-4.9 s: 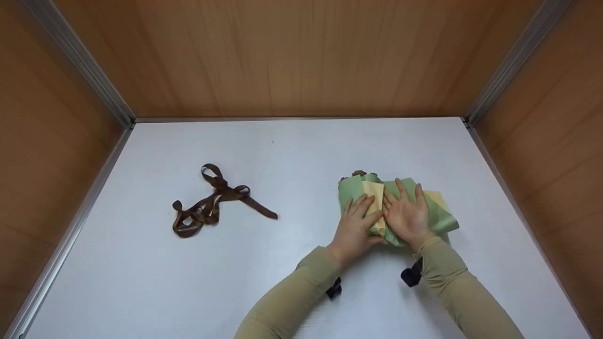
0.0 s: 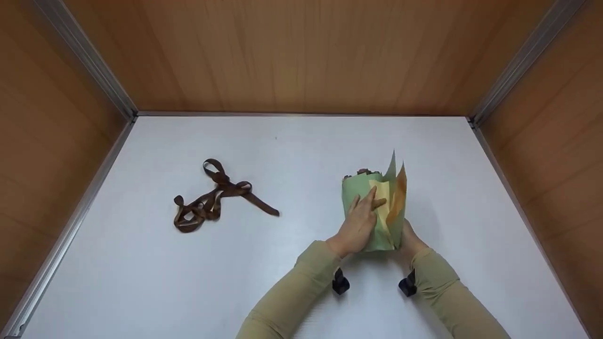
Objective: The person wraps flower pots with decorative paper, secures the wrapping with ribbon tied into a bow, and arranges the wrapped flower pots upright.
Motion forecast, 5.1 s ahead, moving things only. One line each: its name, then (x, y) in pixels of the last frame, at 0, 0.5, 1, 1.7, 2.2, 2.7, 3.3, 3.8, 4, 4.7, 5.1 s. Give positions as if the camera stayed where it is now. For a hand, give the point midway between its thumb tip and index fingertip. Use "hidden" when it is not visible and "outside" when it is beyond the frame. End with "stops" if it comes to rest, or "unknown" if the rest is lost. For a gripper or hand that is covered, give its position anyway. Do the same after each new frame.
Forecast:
flower pot wrapped in green and yellow paper: (373, 209) (373, 208) (369, 207) (362, 208) stops
left hand: (374, 199) (384, 224) (370, 199) (332, 182) (361, 183) (357, 193) (361, 206) (367, 215) (370, 216) (367, 214) (363, 213)

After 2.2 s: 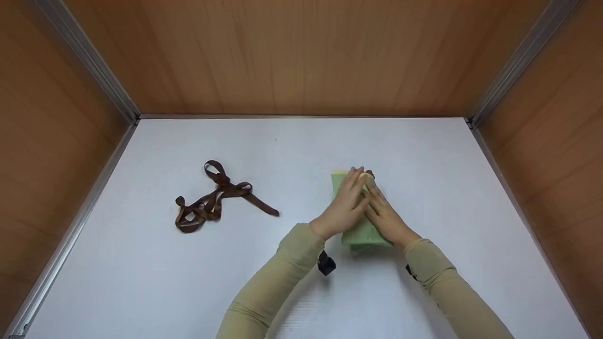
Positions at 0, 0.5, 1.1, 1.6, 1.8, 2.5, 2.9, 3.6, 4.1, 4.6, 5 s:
left hand: (360, 183) (355, 193) (360, 206) (365, 215) (368, 215) (365, 214) (361, 212) (355, 215) (349, 221) stops
right hand: (356, 195) (355, 196) (359, 192) (365, 189) (366, 189) (365, 189) (363, 192) (355, 211) (353, 219) stops

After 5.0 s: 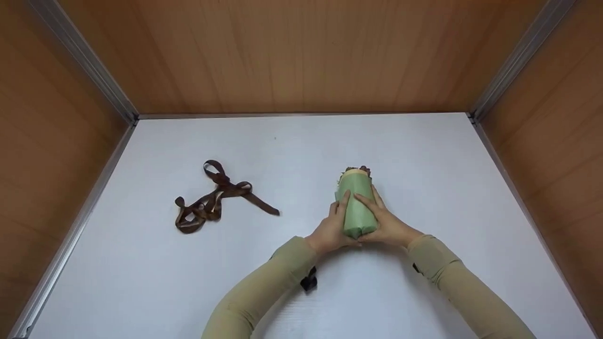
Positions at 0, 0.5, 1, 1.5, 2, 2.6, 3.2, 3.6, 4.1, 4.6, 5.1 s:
flower pot wrapped in green and yellow paper: (356, 203) (358, 206) (356, 219) (356, 222) stops
left hand: (351, 217) (352, 219) (351, 233) (349, 238) (346, 241) (350, 235) (351, 236) (352, 237) (339, 230) (285, 215) (261, 212)
right hand: (351, 216) (351, 219) (350, 234) stops

